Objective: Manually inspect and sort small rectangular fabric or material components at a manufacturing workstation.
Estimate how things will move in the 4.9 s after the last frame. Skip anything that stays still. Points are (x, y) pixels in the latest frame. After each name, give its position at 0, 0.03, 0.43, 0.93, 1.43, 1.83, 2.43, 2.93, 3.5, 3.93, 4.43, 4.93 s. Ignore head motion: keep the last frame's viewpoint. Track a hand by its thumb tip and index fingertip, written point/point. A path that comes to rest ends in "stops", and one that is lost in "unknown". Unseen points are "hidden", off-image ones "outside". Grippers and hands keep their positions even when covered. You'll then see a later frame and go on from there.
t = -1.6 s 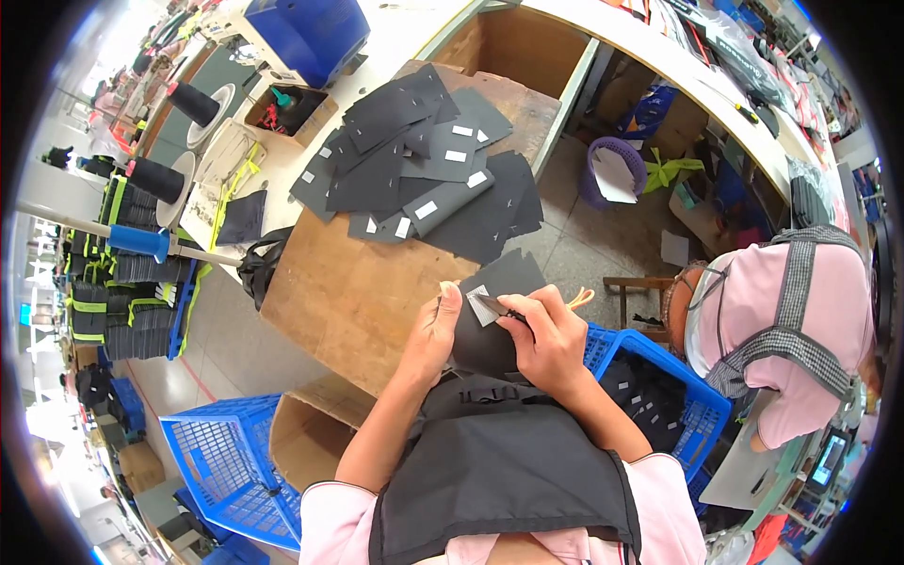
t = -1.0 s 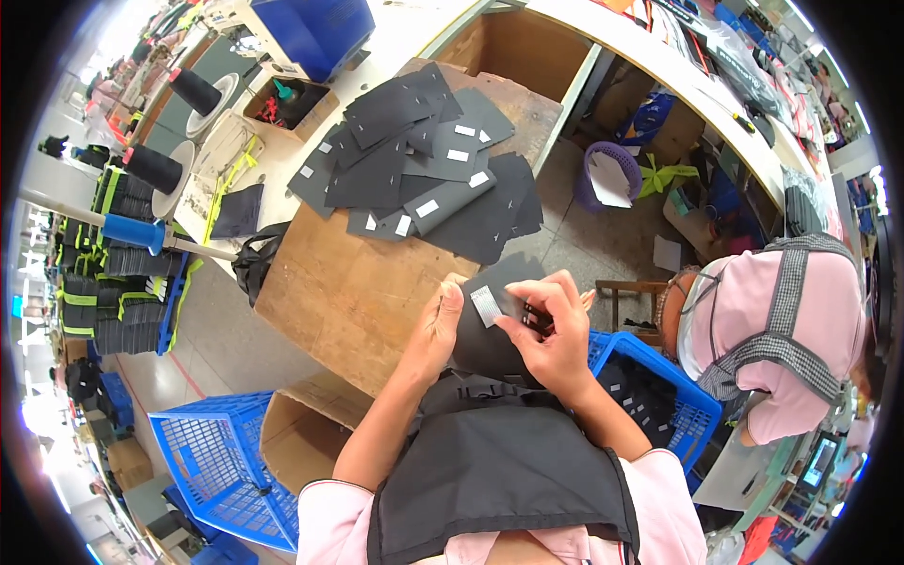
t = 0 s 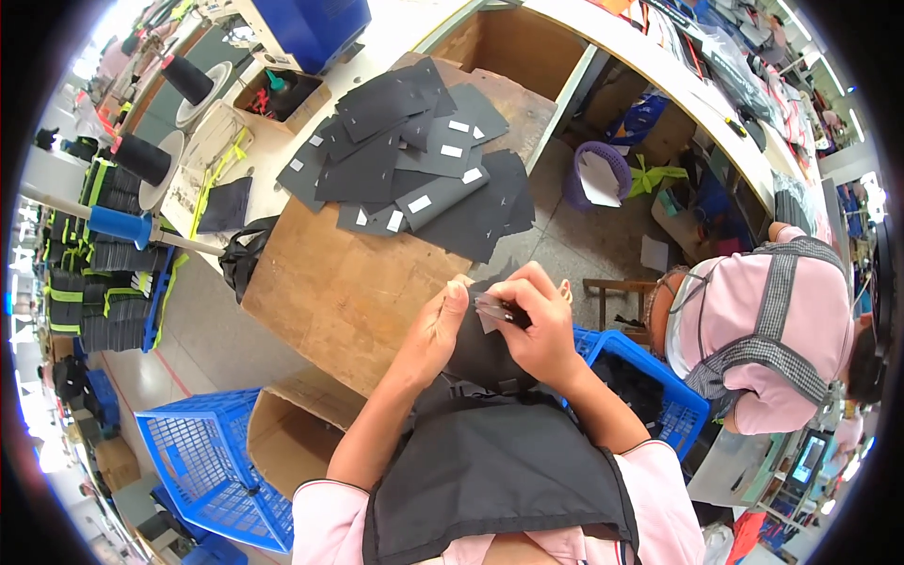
thread snips with orange cord: (501, 309) (501, 310) (526, 301) (513, 311) (509, 315) (503, 316) (506, 310) (522, 280) (505, 291) (491, 306) (494, 310) (511, 311)
black fabric panel with white tabs: (486, 339) (487, 339) (488, 341) (497, 329) (499, 334) (493, 326) (485, 324) (438, 274) (452, 329) (450, 335) stops
left hand: (453, 280)/(478, 301) (454, 281)/(479, 301) (455, 278)/(479, 301) (468, 285)/(474, 304) (473, 290)/(476, 308) (463, 286)/(466, 302) (461, 281)/(467, 299) (374, 275)/(400, 257) (464, 309)/(464, 295) (456, 307)/(457, 293) (462, 318)/(463, 303) (464, 321)/(462, 307)
right hand: (491, 310)/(497, 299) (488, 309)/(493, 300) (496, 311)/(506, 310) (519, 322)/(519, 297) (517, 324)/(516, 307) (510, 327)/(509, 306) (502, 316)/(503, 297) (498, 293)/(489, 274) (487, 307)/(492, 284) (501, 318)/(495, 294) (508, 320)/(505, 303) (507, 318)/(506, 301)

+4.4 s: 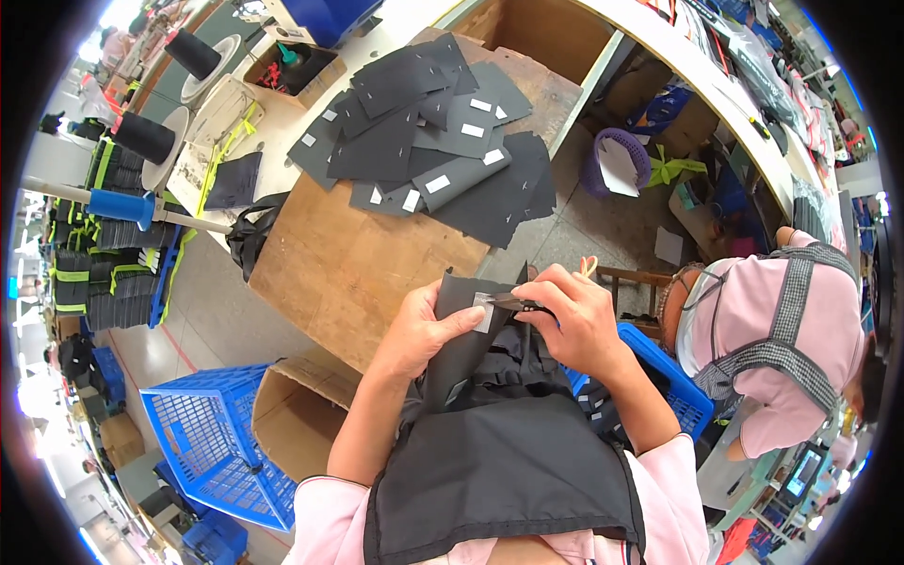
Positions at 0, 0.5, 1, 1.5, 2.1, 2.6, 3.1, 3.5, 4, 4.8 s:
thread snips with orange cord: (514, 302) (532, 304) (512, 304) (517, 302) (532, 287) (504, 298) (504, 209) (468, 130) (435, 106) (512, 75)
black fabric panel with white tabs: (462, 333) (462, 333) (458, 334) (458, 335) (490, 329) (477, 324) (373, 290) stops
black fabric panel with white tabs: (395, 81) (395, 81) (395, 81) (395, 81) (395, 81) (395, 81) (395, 81) (395, 81) (381, 74) (472, 24)
black fabric panel with white tabs: (374, 148) (374, 148) (374, 148) (374, 148) (374, 148) (374, 148) (374, 148) (374, 148) (374, 148) (405, 125)
left hand: (480, 310)/(481, 293) (482, 312)/(480, 297) (478, 307)/(477, 292) (471, 310)/(472, 295) (464, 283)/(468, 293) (471, 285)/(471, 297) (334, 281)/(311, 273) (392, 285)/(364, 261) (406, 142)/(367, 86) (366, 106)/(365, 97)
right hand: (528, 313)/(527, 296) (527, 311)/(528, 294) (520, 316)/(522, 295) (516, 304)/(516, 290) (509, 294)/(516, 280) (512, 313)/(513, 293) (488, 212)/(490, 206) (444, 95)/(455, 112) (413, 95)/(414, 92) (513, 80)/(497, 47)

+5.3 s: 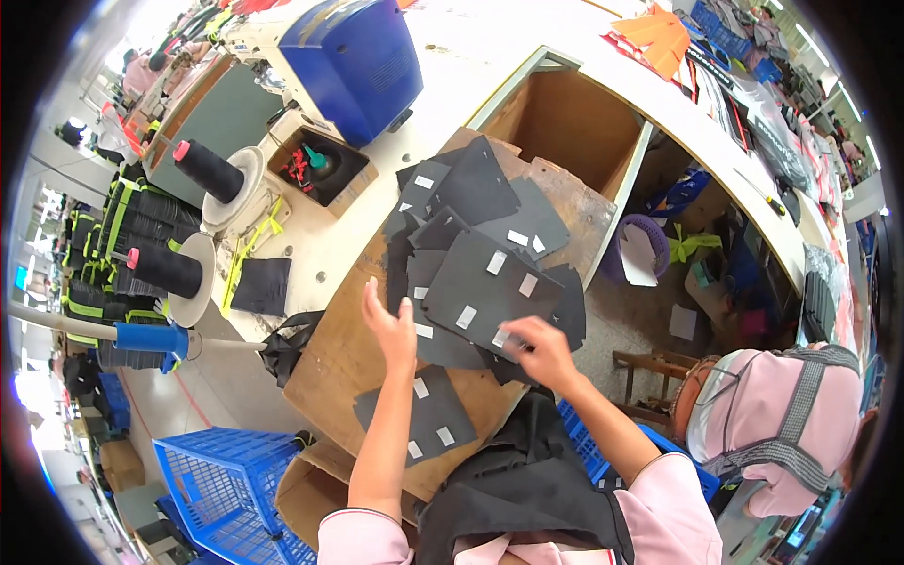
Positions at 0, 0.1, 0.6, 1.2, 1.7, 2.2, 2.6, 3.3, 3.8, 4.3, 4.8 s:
thread snips with orange cord: (514, 343) (550, 299) (556, 304) (532, 449) (546, 484) (545, 481) (553, 481) (571, 454) (565, 475) (551, 479) (558, 470)
black fabric panel with white tabs: (489, 292) (489, 292) (498, 311) (493, 484) (507, 517) (507, 511) (511, 505) (524, 500) (527, 499) (525, 499) (524, 492)
left hand: (412, 300)/(378, 279) (408, 299)/(381, 278) (501, 287)/(463, 222) (483, 435)/(485, 427) (512, 475)/(509, 476) (516, 470)/(516, 473) (515, 465)/(513, 469) (523, 462)/(523, 456) (527, 466)/(531, 457) (527, 468)/(531, 455) (523, 462)/(525, 448)
right hand: (509, 349)/(507, 327) (539, 300)/(545, 275) (546, 309)/(551, 301) (523, 446)/(523, 432) (548, 486)/(556, 481) (545, 486)/(554, 480) (552, 480)/(556, 477) (559, 458)/(572, 445) (565, 482)/(568, 475) (563, 483)/(563, 477) (562, 470)/(560, 464)

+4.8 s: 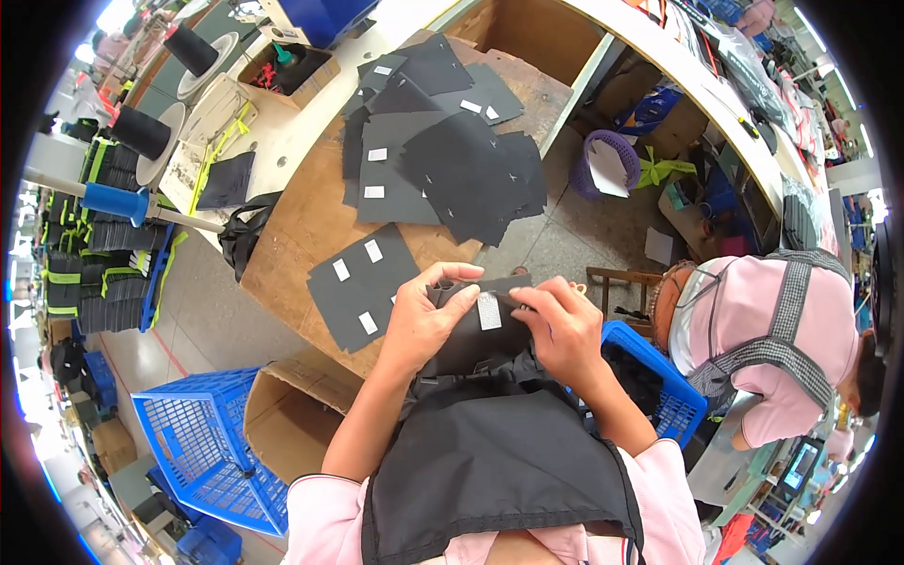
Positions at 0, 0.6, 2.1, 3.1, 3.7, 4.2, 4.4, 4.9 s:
thread snips with orange cord: (520, 305) (528, 286) (502, 292) (521, 276) (501, 294) (468, 233) (460, 228) (561, 238)
black fabric panel with white tabs: (480, 328) (439, 273) (455, 319) (481, 314) (480, 314) (359, 279) stops
black fabric panel with white tabs: (462, 174) (462, 174) (462, 174) (462, 174) (462, 174) (462, 174) (468, 169) (487, 280)
left hand: (477, 291)/(478, 277) (377, 265)/(378, 245) (464, 293)/(469, 285) (468, 291)/(471, 287) (474, 304)/(471, 298) (346, 302)/(296, 276) (370, 279)/(326, 252) (411, 228)/(420, 182)
right hand: (525, 310)/(521, 293) (508, 293)/(505, 296) (501, 304)/(508, 278) (510, 290)/(518, 255) (515, 303)/(512, 284) (461, 246)/(480, 212) (467, 236)/(469, 211) (549, 251)/(554, 253)

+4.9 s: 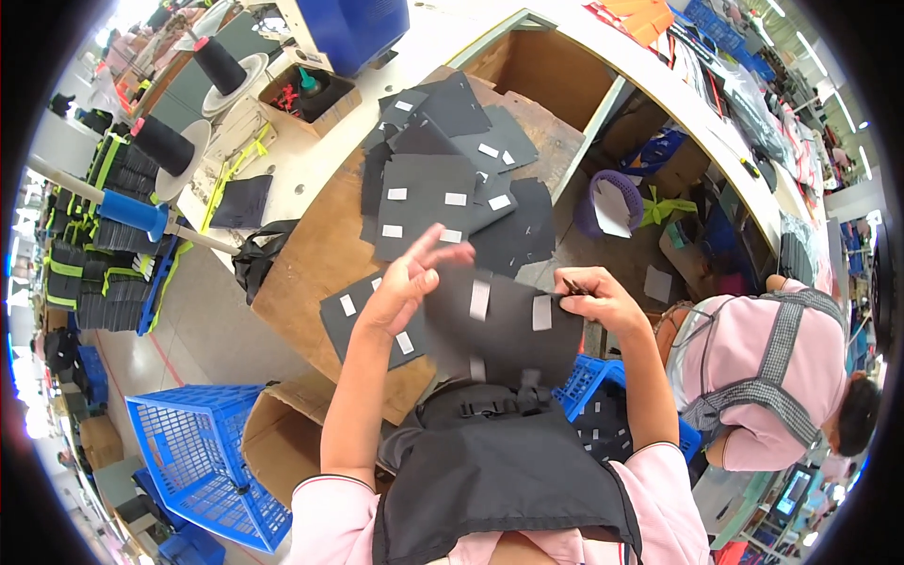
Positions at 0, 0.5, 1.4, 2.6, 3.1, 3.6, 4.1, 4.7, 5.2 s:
thread snips with orange cord: (573, 290) (608, 312) (532, 346) (522, 349) (521, 346) (557, 321) (549, 319) (525, 352) (512, 347)
black fabric panel with white tabs: (504, 328) (482, 355) (476, 368) (488, 382) (481, 380) (481, 307) (505, 375) (484, 366) (476, 367)
left hand: (438, 277)/(443, 226) (487, 329)/(489, 320) (490, 350)/(493, 310) (490, 333)/(491, 338) (484, 331)/(484, 334) (424, 311)/(410, 286) (503, 357)/(504, 340) (499, 351)/(488, 322) (495, 352)/(486, 318)
right hand: (562, 302)/(566, 303) (590, 303)/(607, 282) (534, 358)/(530, 341) (524, 359)/(528, 338) (527, 354)/(525, 338) (534, 323)/(544, 335) (544, 331)/(553, 307) (528, 360)/(534, 341) (523, 358)/(527, 344)

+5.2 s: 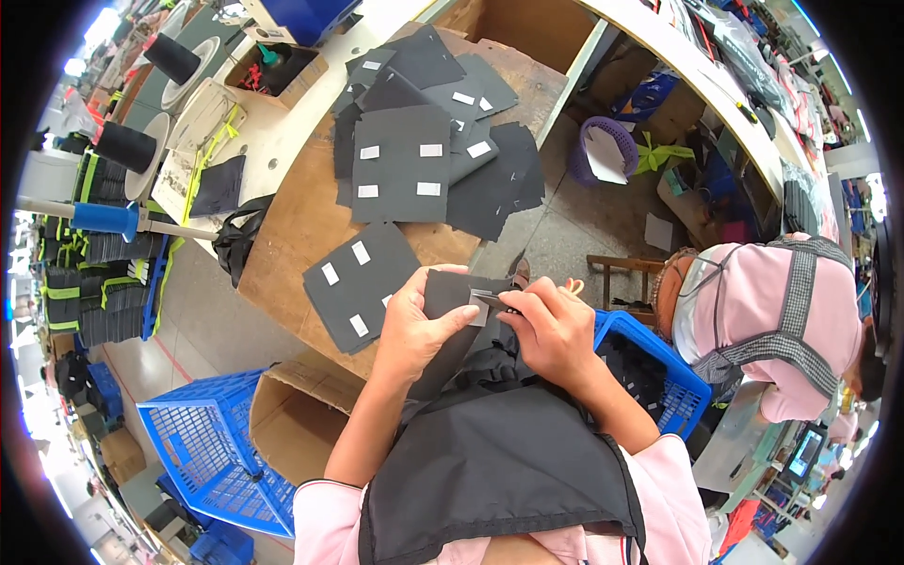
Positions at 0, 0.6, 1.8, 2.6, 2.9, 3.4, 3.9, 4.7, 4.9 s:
thread snips with orange cord: (499, 302) (518, 301) (503, 299) (500, 295) (518, 261) (470, 189) (554, 247) (520, 283) (515, 282)
black fabric panel with white tabs: (452, 328) (451, 328) (466, 309) (458, 299) (406, 298) (363, 285) stops
black fabric panel with white tabs: (400, 165) (400, 165) (400, 165) (400, 165) (400, 165) (409, 157) (464, 301) (457, 316) (456, 316)
left hand: (479, 309)/(467, 272) (473, 314)/(465, 280) (463, 291)/(459, 269) (459, 283)/(448, 259) (376, 280)/(356, 261) (346, 285)/(322, 261) (464, 287)/(480, 250) (477, 292)/(472, 277) (479, 294)/(472, 279)
right hand: (512, 314)/(514, 297) (519, 311)/(519, 293) (506, 310)/(506, 287) (500, 302)/(504, 280) (501, 268)/(509, 243) (456, 181)/(466, 184) (544, 280)/(544, 269) (518, 292)/(523, 272) (517, 293)/(521, 274)

